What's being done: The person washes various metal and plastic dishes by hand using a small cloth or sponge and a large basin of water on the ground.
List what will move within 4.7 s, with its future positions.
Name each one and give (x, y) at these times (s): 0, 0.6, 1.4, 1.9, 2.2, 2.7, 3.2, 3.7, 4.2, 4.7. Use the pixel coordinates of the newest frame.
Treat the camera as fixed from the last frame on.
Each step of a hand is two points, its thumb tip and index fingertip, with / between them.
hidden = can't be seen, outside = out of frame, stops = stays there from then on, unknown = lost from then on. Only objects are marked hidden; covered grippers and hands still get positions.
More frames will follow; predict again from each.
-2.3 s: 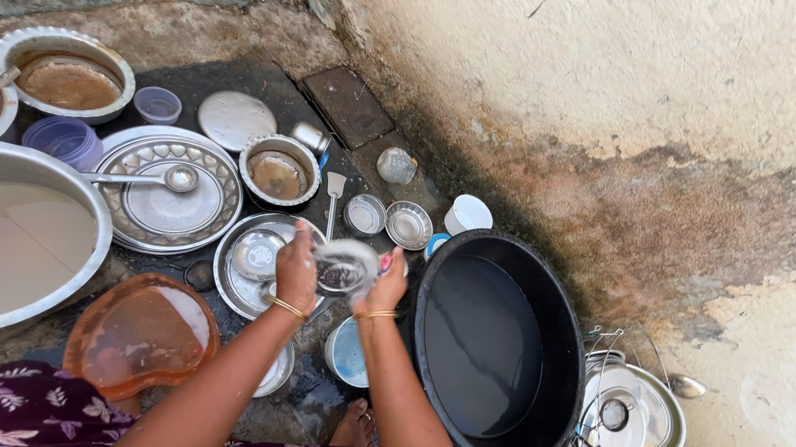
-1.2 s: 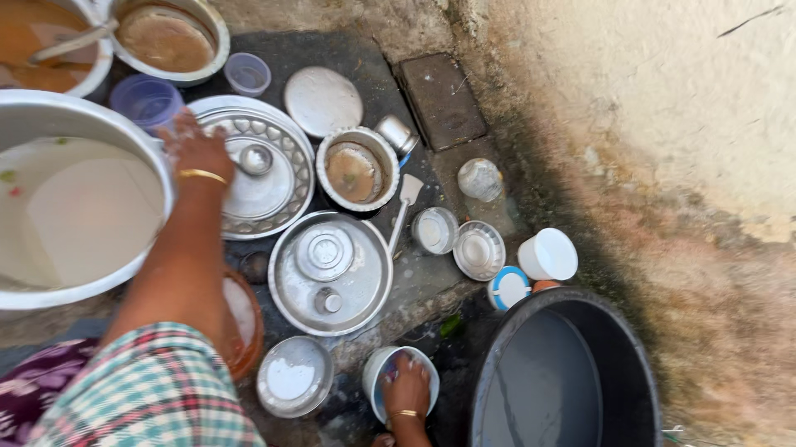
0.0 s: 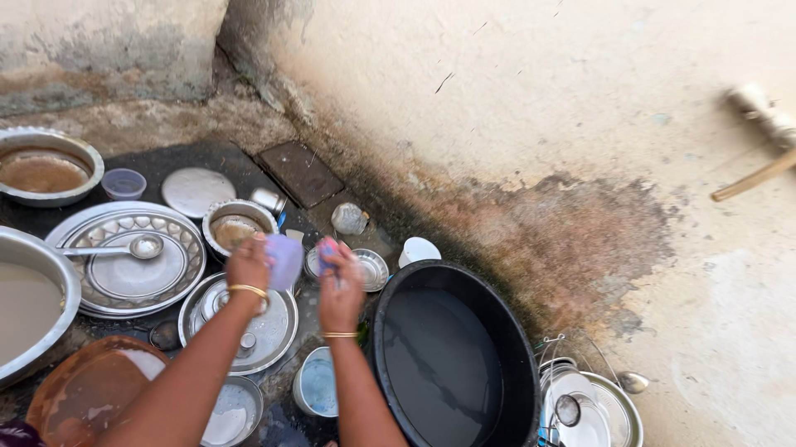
purple plastic container: (281, 262) (323, 296) (289, 283) (267, 271) (289, 293) (282, 300) (285, 300) (296, 282) (305, 282) (320, 297)
pink and blue scrubber: (327, 255) (338, 291) (289, 299) (247, 272) (283, 299) (286, 302) (289, 305) (300, 282) hidden hidden
left hand: (256, 235)/(268, 245) (330, 293)/(331, 267) (273, 256)/(307, 268) (232, 245)/(267, 249) (268, 261)/(291, 273) (271, 272)/(293, 286) (290, 271)/(309, 287) (279, 268)/(293, 271) (285, 264)/(298, 262) (339, 317)/(331, 300)
right hand: (321, 270)/(324, 259) (350, 272)/(334, 280) (261, 336)/(278, 309) (248, 320)/(242, 288) (265, 337)/(270, 312) (255, 344)/(278, 302) (262, 337)/(281, 321) (316, 281)/(319, 277) (301, 280)/(305, 269) (351, 292)/(333, 285)

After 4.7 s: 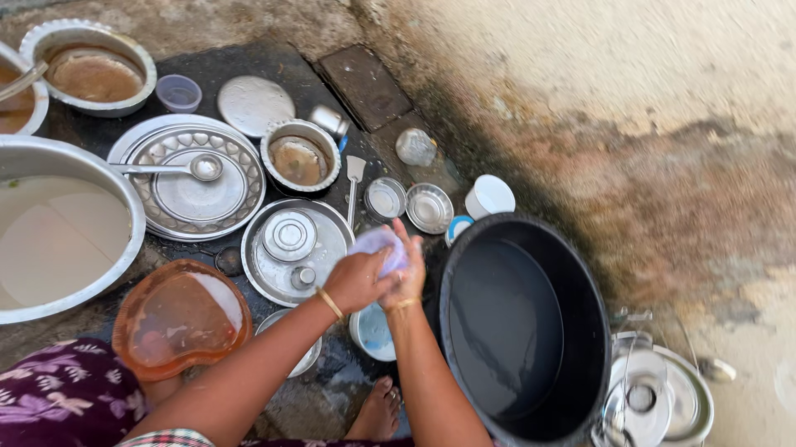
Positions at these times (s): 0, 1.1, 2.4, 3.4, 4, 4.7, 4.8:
purple plastic container: (381, 251) (277, 227) (277, 247) stops
pink and blue scrubber: hidden (387, 239) (368, 305) (366, 228) (373, 204) (421, 211) (419, 222)
shallow steel bowl: (428, 207) (411, 221) (317, 199) (368, 244) (362, 234) (373, 217) (361, 223)
left hand: (398, 273)/(389, 250) (314, 244)/(316, 224) (321, 202)/(316, 189) (387, 236)/(393, 222) (373, 258)/(375, 236) (340, 191)/(351, 197) (319, 190)/(334, 187)
right hand: (409, 241)/(391, 231) (389, 238)/(389, 235) (346, 319)/(366, 307) (379, 204)/(374, 179) (373, 196)/(368, 191) (453, 181)/(438, 186) (448, 184)/(434, 197)

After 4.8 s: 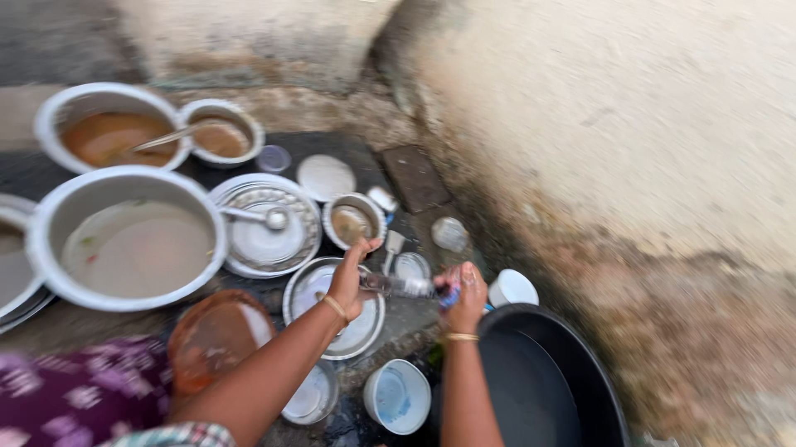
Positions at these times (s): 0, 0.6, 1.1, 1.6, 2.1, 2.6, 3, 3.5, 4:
pink and blue scrubber: (448, 296) (383, 271) (366, 300) (389, 313) (390, 326) (457, 333) (498, 337) (499, 318) (499, 297)
shallow steel bowl: (398, 286) (387, 298) (374, 267) (406, 279) (267, 293) stops
blue and white lid: (477, 308) (477, 308) (477, 308) (477, 308) (477, 308) (493, 317) (491, 311) (446, 259) (446, 259)
white plastic tub: (512, 289) (512, 289) (512, 289) (512, 289) (512, 289) (512, 289) (512, 289) (512, 289) (513, 259)
left hand: (367, 252)/(378, 253) (377, 268)/(385, 255) (354, 249)/(361, 231) (375, 297)/(393, 258) (252, 272)/(240, 275) (301, 261)/(312, 250) (379, 288)/(393, 278) (385, 288)/(396, 278) (379, 284)/(388, 275)
right hand: (478, 266)/(464, 276) (394, 277)/(392, 268) (372, 303)/(379, 295) (400, 303)/(394, 302) (389, 307)/(393, 309) (473, 314)/(487, 328) (508, 321)/(521, 349) (548, 339)/(570, 364) (519, 291)/(534, 298)

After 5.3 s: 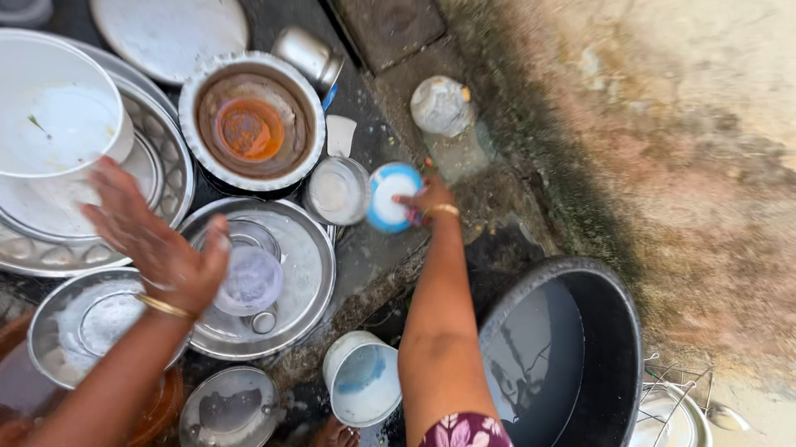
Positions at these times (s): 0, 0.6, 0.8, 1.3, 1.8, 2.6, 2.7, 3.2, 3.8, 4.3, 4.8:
pink and blue scrubber: (414, 216) (324, 344) (343, 338) (347, 346) (341, 356) (275, 344) (269, 343) (324, 290) (362, 336) (358, 309) (359, 338)
blue and white lid: (394, 197) (290, 266) (286, 263) (270, 262) (301, 282) (321, 262) (314, 278) (302, 273) (324, 313) (312, 333) (289, 242)
left hand: (218, 217)/(116, 172) (282, 274)/(289, 252) (269, 290)/(271, 259) (254, 274)/(256, 257) (279, 280)/(288, 262) (274, 263)/(274, 224) (265, 258)/(270, 219) (261, 255)/(282, 219) (307, 299)/(336, 262) (296, 327)/(295, 287) (302, 248)/(290, 233)
right hand: (398, 207)/(430, 175) (297, 353)/(308, 319) (331, 342)/(354, 322) (318, 359)/(343, 343) (372, 324)/(348, 323) (289, 357)/(272, 334) (285, 342)/(270, 333) (322, 319)/(320, 313) (345, 350)/(373, 336) (375, 292)/(353, 294) (332, 333)/(352, 333)

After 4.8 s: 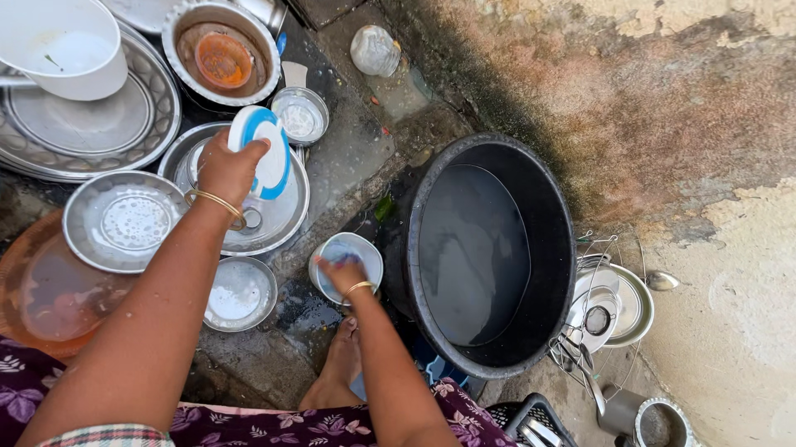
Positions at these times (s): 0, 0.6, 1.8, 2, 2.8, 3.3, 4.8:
pink and blue scrubber: (346, 262) (331, 273) (343, 176) (388, 192) (353, 192) (335, 193) (379, 207)
blue and white lid: (261, 151) (258, 153) (286, 154) (279, 124) (275, 155) (267, 117) (281, 214)
left hand: (270, 144)/(260, 140) (260, 151)/(255, 133) (283, 142)/(289, 111) (289, 157)/(257, 109) (269, 178)/(273, 152) (256, 134)/(254, 107) (269, 219)/(281, 214)
right hand: (320, 258)/(339, 261) (323, 256)/(331, 262) (334, 125)/(322, 125) (379, 128)/(367, 106) (303, 136)/(295, 135) (313, 138)/(303, 130) (405, 160)/(395, 173)

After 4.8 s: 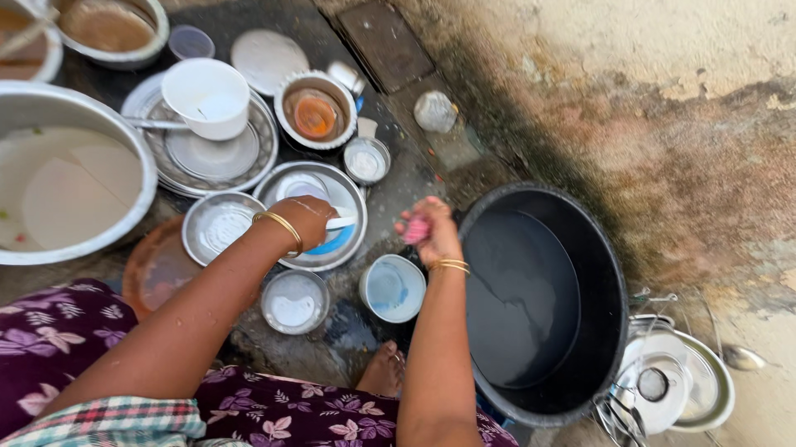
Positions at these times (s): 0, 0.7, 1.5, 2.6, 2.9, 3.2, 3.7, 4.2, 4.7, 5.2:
purple plastic container: (302, 192) (302, 192) (302, 192) (302, 192) (302, 192) (302, 192) (293, 199) stops
pink and blue scrubber: (415, 230) (366, 288) stops
blue and white lid: (328, 231) (357, 207) (351, 201) (487, 271) (455, 250) (476, 280) (549, 237) (718, 376) (643, 413) (643, 413)
left hand: (318, 234)/(329, 231) (344, 211)/(341, 195) (329, 226)/(355, 221) (352, 178)/(357, 175) (354, 186)/(360, 181) (366, 190)/(372, 185) (377, 190)/(381, 183) (292, 194)/(284, 183) (271, 221)/(289, 200) (298, 226)/(314, 220)
right hand: (444, 190)/(434, 202) (512, 264)/(507, 259) (495, 273)/(482, 260) (509, 258)/(524, 263) (471, 256)/(486, 261) (481, 292)/(485, 294) (538, 242)/(526, 223) (675, 369)/(719, 392) (522, 279)/(530, 278) (445, 217)/(446, 225)

